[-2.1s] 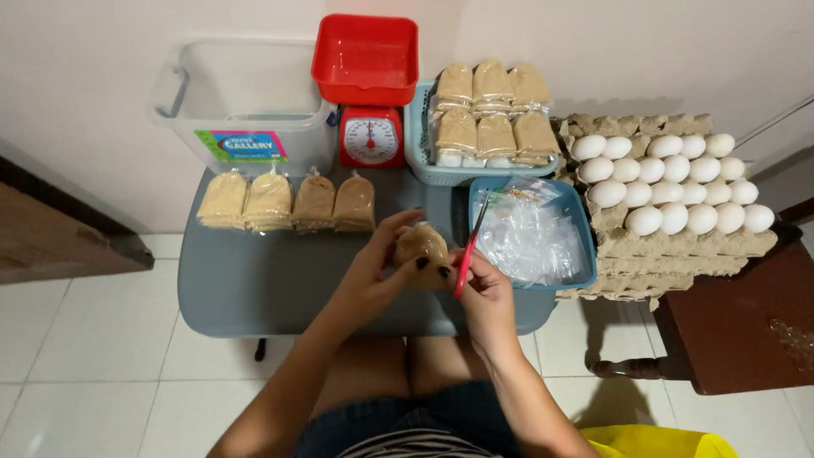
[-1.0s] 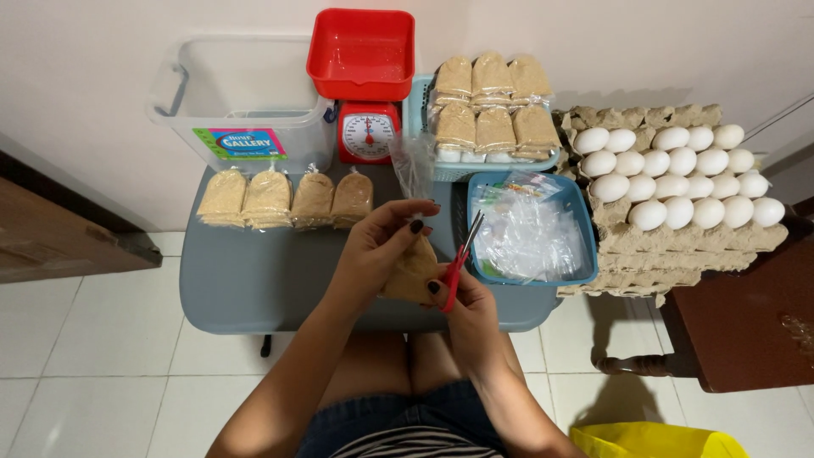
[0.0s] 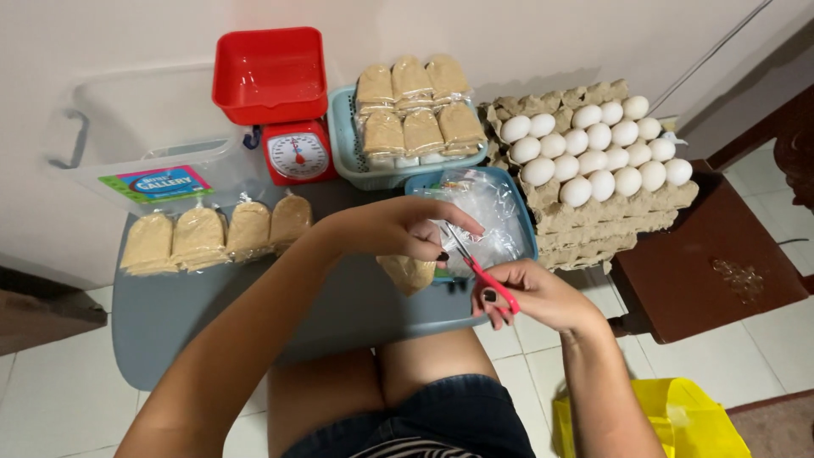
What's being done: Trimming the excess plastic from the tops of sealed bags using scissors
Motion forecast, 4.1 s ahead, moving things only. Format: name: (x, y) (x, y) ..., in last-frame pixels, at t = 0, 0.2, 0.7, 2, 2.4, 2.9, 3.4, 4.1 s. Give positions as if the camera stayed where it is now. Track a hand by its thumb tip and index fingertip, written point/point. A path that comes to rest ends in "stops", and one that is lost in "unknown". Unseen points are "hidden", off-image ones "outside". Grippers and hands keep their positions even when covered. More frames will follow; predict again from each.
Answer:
red-handled scissors: (480, 271) (486, 267) (487, 262) (475, 261) (398, 254) (369, 259) (372, 254) (358, 269)
sealed bag of brown sugar: (407, 270) (415, 267) (419, 259) (421, 253) (355, 258) (349, 291) (339, 282) (332, 274)
left hand: (435, 253)/(476, 231) (444, 250)/(481, 229) (448, 238)/(484, 213) (426, 216)/(437, 164) (350, 267)/(354, 249) (347, 299)/(346, 289) (327, 282)/(331, 275) (323, 257)/(328, 256)
right hand: (477, 297)/(483, 313) (488, 291)/(497, 308) (491, 286)/(501, 305) (441, 285)/(449, 274) (371, 275)/(372, 265) (349, 278)/(350, 269) (354, 278)/(356, 268) (339, 288)/(343, 283)

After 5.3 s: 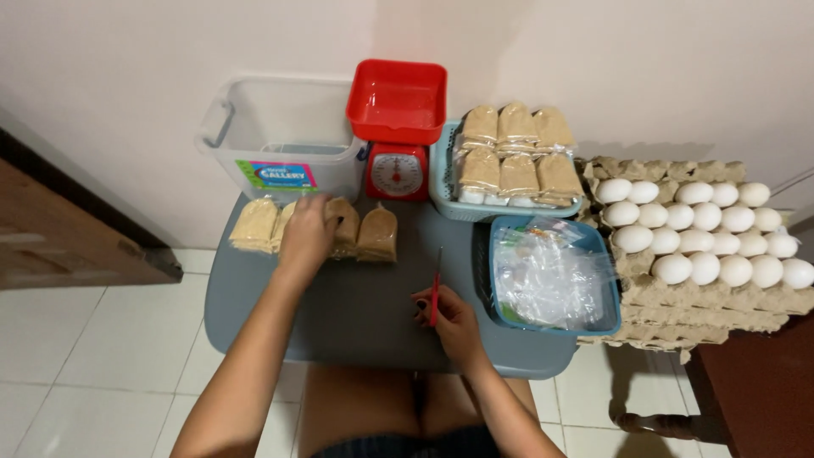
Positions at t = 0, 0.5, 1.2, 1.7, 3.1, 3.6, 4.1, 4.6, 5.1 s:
red-handled scissors: (435, 290) (431, 294) (432, 298) (433, 295) (428, 293) (464, 320) (541, 280) (577, 284) (585, 292)
sealed bag of brown sugar: (480, 126) (480, 126) (480, 126) (480, 126) (502, 110) (458, 254) (477, 310) (504, 336) (501, 337)
left hand: (334, 220)/(330, 199) (358, 232)/(355, 210) (362, 237)/(354, 207) (388, 236)/(390, 202) (497, 109)/(508, 100) (435, 236)/(452, 225) (461, 297)/(478, 295) (499, 326)/(512, 304) (512, 308)/(519, 300)
right hand: (419, 301)/(415, 301) (416, 302)/(413, 302) (416, 304)/(414, 308) (417, 304)/(417, 312) (418, 301)/(412, 301) (455, 324)/(443, 305) (531, 295)/(511, 299) (539, 288)/(537, 282) (549, 290)/(546, 286)

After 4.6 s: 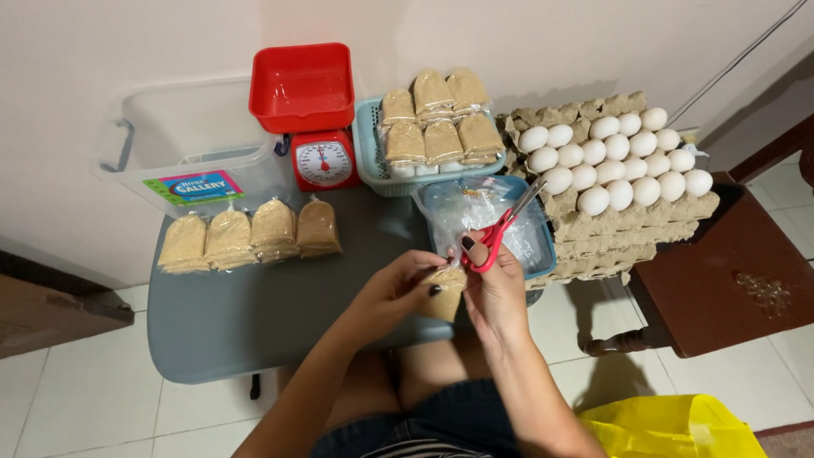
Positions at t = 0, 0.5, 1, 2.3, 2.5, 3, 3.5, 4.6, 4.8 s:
red-handled scissors: (500, 229) (507, 234) (491, 238) (560, 224) (534, 282) (516, 279) (513, 275) (492, 264) (449, 257)
sealed bag of brown sugar: (443, 293) (440, 294) (433, 302) (457, 292) (446, 277) (439, 280) (437, 276) (432, 260) (412, 259)
left hand: (436, 285)/(445, 261) (446, 265)/(452, 257) (447, 270)/(455, 270) (480, 260)/(506, 231) (466, 245)/(491, 212) (469, 257)/(504, 229) (470, 255)/(508, 226) (440, 222)/(444, 185) (400, 228)/(394, 194)
right hand: (467, 240)/(465, 236) (475, 240)/(473, 237) (463, 252)/(462, 256) (532, 235)/(523, 236) (515, 293)/(516, 301) (508, 306)/(520, 319) (506, 296)/(525, 316) (457, 285)/(467, 276) (419, 279)/(421, 272)

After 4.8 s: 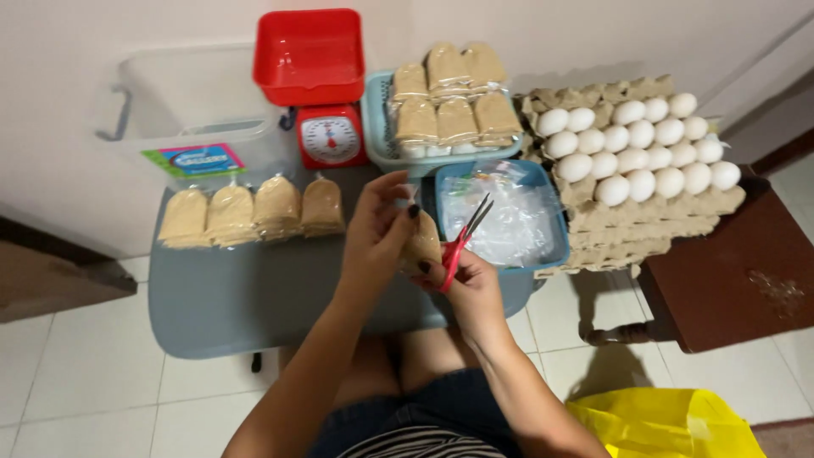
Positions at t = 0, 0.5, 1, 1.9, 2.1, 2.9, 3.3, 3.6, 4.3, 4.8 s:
red-handled scissors: (459, 244) (404, 251) (410, 245) (416, 246) (413, 247) (411, 246) (409, 250) (410, 251) (406, 254) (403, 255)
sealed bag of brown sugar: (421, 246) (372, 263) (381, 270) (347, 236) (322, 199) (329, 202) (326, 211) (327, 212) hidden hidden
left hand: (410, 212)/(405, 176) (372, 268)/(372, 250) (376, 278)/(377, 258) (329, 233)/(332, 227) (311, 189)/(309, 175) (346, 208)/(338, 177) (346, 221)/(345, 189) (345, 229)/(344, 191) (360, 211)/(354, 169) (441, 66)/(428, 67)
right hand: (426, 266)/(429, 258) (379, 269)/(382, 260) (389, 262)/(388, 254) (397, 259)/(391, 250) (394, 261)/(387, 256) (396, 259)/(389, 256) (391, 262)/(387, 259) (391, 262)/(386, 259) (394, 266)/(384, 260) (388, 270)/(385, 266)

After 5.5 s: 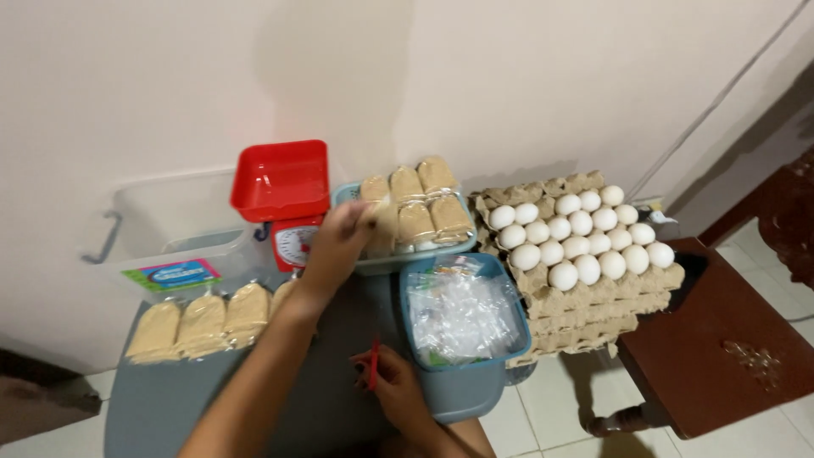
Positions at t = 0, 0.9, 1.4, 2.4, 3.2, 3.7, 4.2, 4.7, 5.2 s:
red-handled scissors: (374, 356) (385, 347) (384, 343) (382, 361) (455, 365) (463, 359) (481, 362) (505, 354) (500, 338)
sealed bag of brown sugar: (379, 226) (353, 345) (350, 343) (335, 356) (384, 366) (396, 359) (402, 339) (405, 328) (390, 340)
left hand: (372, 220)/(373, 208) (344, 319)/(344, 306) (344, 313)/(348, 289) (337, 321)/(345, 295) (411, 342)/(442, 322) (423, 337)/(456, 315) (433, 318)/(461, 287) (441, 307)/(464, 271) (417, 308)/(449, 294)
right hand: (361, 364)/(352, 360) (365, 369)/(362, 363) (362, 369)/(364, 364) (366, 383)/(363, 366) (452, 391)/(467, 409) (461, 382)/(477, 405) (480, 386)/(495, 408) (503, 378)/(512, 403) (489, 354)/(484, 374)

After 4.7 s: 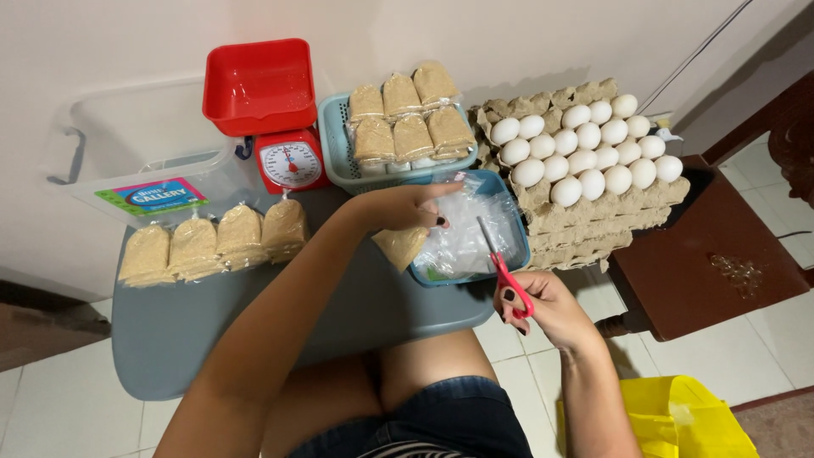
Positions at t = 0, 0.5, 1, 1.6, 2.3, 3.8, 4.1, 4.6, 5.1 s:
red-handled scissors: (501, 267) (497, 252) (504, 245) (398, 277) (356, 292) (353, 283) (353, 283) hidden hidden
sealed bag of brown sugar: (401, 246) (385, 259) (392, 254) (356, 290) (298, 294) (295, 294) (303, 289) (332, 271) (343, 296)
left hand: (437, 224)/(461, 187) (413, 227)/(445, 212) (419, 229)/(441, 218) (343, 262)/(335, 231) (292, 285)/(295, 282) (289, 286)/(292, 280) (304, 287)/(301, 274) (317, 283)/(323, 270) (328, 304)/(332, 298)
right hand: (499, 290)/(506, 313) (486, 267)/(480, 287) (490, 262)/(482, 283) (371, 298)/(373, 289) (370, 298)/(380, 296) (441, 252)/(444, 241) (409, 254)/(403, 239) (337, 290)/(334, 285) (333, 282)/(331, 277)

